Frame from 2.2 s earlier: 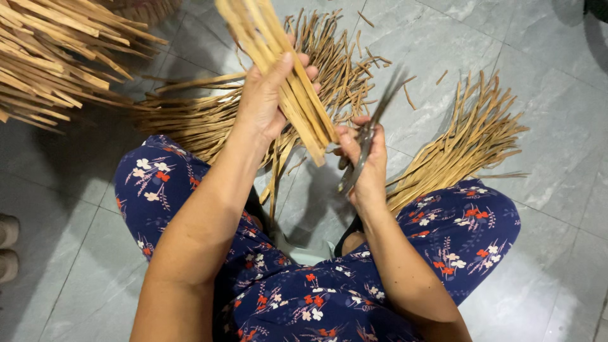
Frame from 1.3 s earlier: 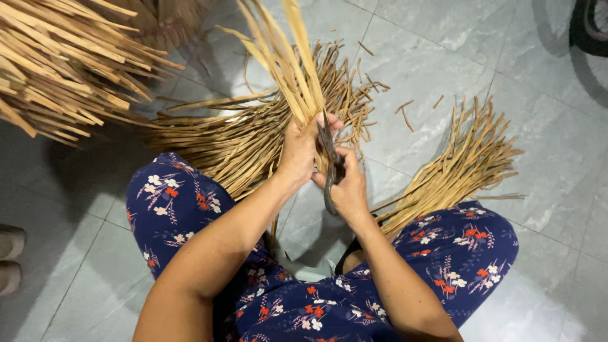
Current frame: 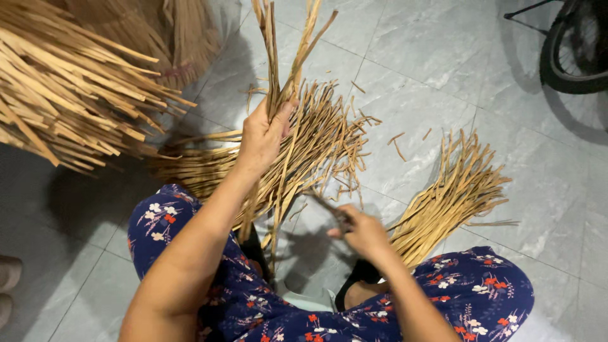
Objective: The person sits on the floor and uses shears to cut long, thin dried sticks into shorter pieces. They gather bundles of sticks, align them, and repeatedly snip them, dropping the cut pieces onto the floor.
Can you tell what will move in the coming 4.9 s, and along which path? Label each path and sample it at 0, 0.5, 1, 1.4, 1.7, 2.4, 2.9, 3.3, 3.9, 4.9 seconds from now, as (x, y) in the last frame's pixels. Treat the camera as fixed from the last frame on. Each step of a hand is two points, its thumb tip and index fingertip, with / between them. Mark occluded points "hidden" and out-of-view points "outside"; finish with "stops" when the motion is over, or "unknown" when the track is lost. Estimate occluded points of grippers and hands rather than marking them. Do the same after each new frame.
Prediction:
large dark metal shears: (338, 217) (383, 208) (377, 205) (375, 205) (372, 202) (371, 202) (367, 205) (368, 208) (425, 196) (418, 200)
bundle of dried stalks: (271, 119) (327, 157) (327, 169) (322, 172) (315, 176) (312, 180) (309, 190) (308, 190) (284, 184) (280, 197)
left hand: (290, 105)/(296, 104) (329, 174)/(330, 157) (329, 187)/(326, 167) (319, 180)/(325, 184) (316, 189)/(318, 190) (314, 192)/(308, 185) (317, 202)/(313, 185) (315, 200)/(308, 183) (281, 198)/(275, 183) (275, 212)/(271, 196)
right hand: (328, 234)/(339, 213) (361, 222)/(373, 194) (357, 221)/(373, 194) (355, 222)/(372, 195) (353, 221)/(371, 192) (355, 223)/(371, 193) (349, 222)/(364, 196) (350, 222)/(363, 196) (395, 206)/(410, 184) (392, 211)/(404, 191)

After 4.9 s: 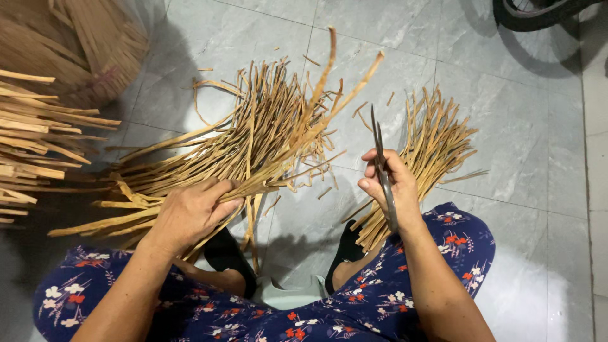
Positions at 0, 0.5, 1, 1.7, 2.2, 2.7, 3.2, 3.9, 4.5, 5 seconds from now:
large dark metal shears: (381, 166) (381, 166) (388, 165) (367, 175) (407, 148) (362, 160) (361, 162) (303, 156) (335, 155) (405, 144)
bundle of dried stalks: (242, 188) (242, 197) (239, 195) (236, 204) (235, 189) (231, 192) (206, 187) (252, 132) (312, 140) (377, 142)
left hand: (239, 204)/(233, 189) (242, 212)/(239, 191) (241, 211)/(236, 191) (243, 217)/(240, 200) (227, 205)/(231, 193) (223, 207)/(231, 194) (202, 198)/(207, 200) (235, 100)/(266, 112) (311, 112)/(280, 76) (347, 193)/(343, 163)
right hand: (358, 182)/(367, 160) (357, 184)/(367, 163) (364, 178)/(371, 162) (348, 198)/(355, 174) (387, 158)/(386, 145) (352, 174)/(347, 158) (346, 179)/(346, 169) (285, 177)/(289, 152) (308, 150)/(313, 137) (384, 131)/(384, 127)

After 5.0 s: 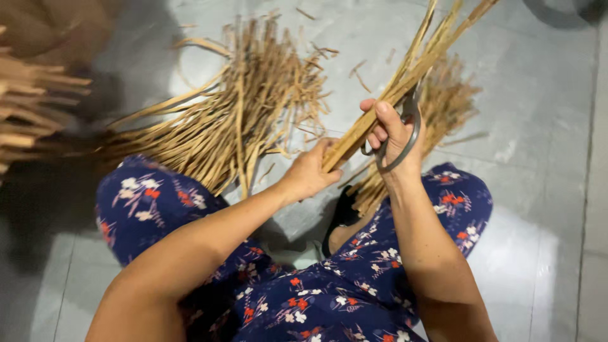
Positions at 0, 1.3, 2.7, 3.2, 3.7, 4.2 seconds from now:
large dark metal shears: (407, 119) (546, 151) (450, 99) (436, 96) (430, 97) (425, 100)
bundle of dried stalks: (375, 116) (390, 151) hidden hidden hidden hidden
bundle of dried stalks: hidden hidden (201, 169) (185, 173) (185, 132) (238, 104)
left hand: (343, 173)/(338, 140) (381, 196)/(373, 165) (218, 164)/(206, 154) (208, 159)/(198, 148) (197, 127)/(197, 117) (267, 129)/(256, 110)
right hand: (383, 104)/(383, 99) (548, 147)/(539, 137) (454, 94)/(443, 94) (434, 86)/(427, 85) (427, 88)/(421, 86) (422, 90)/(415, 85)

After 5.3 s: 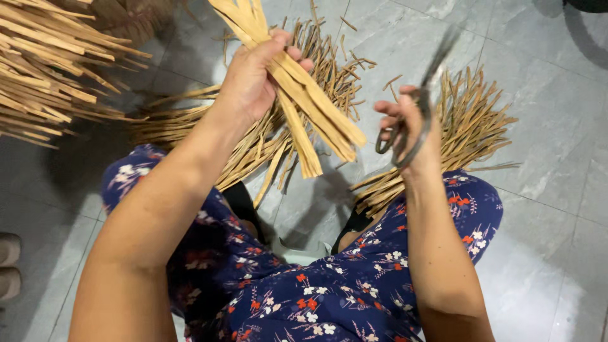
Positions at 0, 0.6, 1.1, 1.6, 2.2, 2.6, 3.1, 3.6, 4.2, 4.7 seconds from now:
large dark metal shears: (418, 105) (323, 135) (318, 209) (346, 164) (405, 130) (417, 132) (422, 132) (358, 152) (365, 148) (362, 146)
bundle of dried stalks: (285, 76) (285, 66) (265, 84) (240, 75) (263, 93) (278, 113) (266, 116) (274, 129) (271, 128) (276, 135)
left hand: (277, 42)/(284, 39) (293, 46)/(296, 46) (257, 26)/(273, 33) (250, 32)/(266, 39) (270, 117)/(281, 114) (269, 143)/(281, 139) (258, 142)/(269, 136) (270, 149)/(269, 153) (273, 141)/(252, 164) (277, 144)/(265, 142)
right hand: (405, 97)/(404, 90) (299, 155)/(311, 136) (302, 218)/(305, 194) (324, 175)/(331, 158) (384, 139)/(392, 119) (395, 137)/(402, 121) (396, 140)/(403, 125) (341, 165)/(345, 149) (345, 161)/(352, 145) (339, 163)/(358, 134)

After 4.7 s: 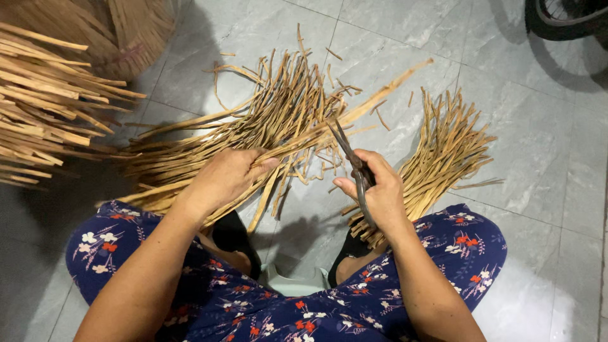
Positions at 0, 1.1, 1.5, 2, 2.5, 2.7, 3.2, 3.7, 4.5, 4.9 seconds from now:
large dark metal shears: (356, 166) (338, 170) (390, 159) (398, 156) (397, 151) (394, 151) (402, 153) (377, 161) (363, 168) (364, 165)
left hand: (277, 165)/(265, 163) (279, 167)/(268, 161) (271, 168)/(266, 172) (272, 174)/(264, 182) (272, 179)/(264, 181) (271, 179)/(267, 178) (268, 176)/(267, 174) (269, 177)/(263, 171) (262, 167)/(258, 163) (269, 175)/(263, 170)
right hand: (335, 182)/(353, 155) (322, 189)/(337, 163) (365, 166)/(377, 147) (378, 159)/(385, 145) (374, 160)/(383, 146) (371, 163)/(381, 149) (378, 158)/(386, 147) (358, 172)/(364, 157) (345, 179)/(350, 167) (345, 173)/(350, 162)

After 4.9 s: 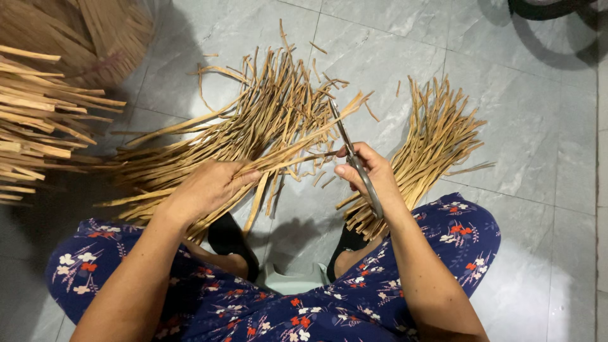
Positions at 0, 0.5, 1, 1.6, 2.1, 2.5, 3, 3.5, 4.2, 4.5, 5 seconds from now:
large dark metal shears: (353, 159) (356, 152) (343, 151) (322, 163) (422, 147) (565, 173) (564, 181) (529, 165) (476, 135) (465, 132) (455, 128)
bundle of dried stalks: (259, 164) (252, 158) (256, 125) (296, 132) (395, 130) (414, 142) (402, 161) hidden hidden hidden hidden
long loose dried stalk: (259, 191) (259, 191) (259, 191) (259, 191) (259, 191) (259, 191) (259, 191) (259, 191) (249, 169) (229, 174) (232, 180)
left hand: (258, 175)/(252, 171) (256, 165)/(245, 182) (257, 123)/(282, 138) (297, 74)/(312, 88) (371, 191)/(370, 154) (397, 167)/(391, 150) (374, 208)/(379, 186) (311, 188)/(307, 175) (265, 202)/(260, 197) (234, 186)/(229, 182) (216, 212)/(208, 202)
right hand: (335, 168)/(339, 157) (337, 166)/(343, 152) (319, 162)/(329, 138) (293, 169)/(300, 147) (395, 126)/(400, 119) (581, 155)/(576, 147) (580, 178)/(561, 169) (556, 160)/(546, 152) (492, 123)/(479, 125) (483, 119)/(468, 123) (463, 117)/(452, 119)

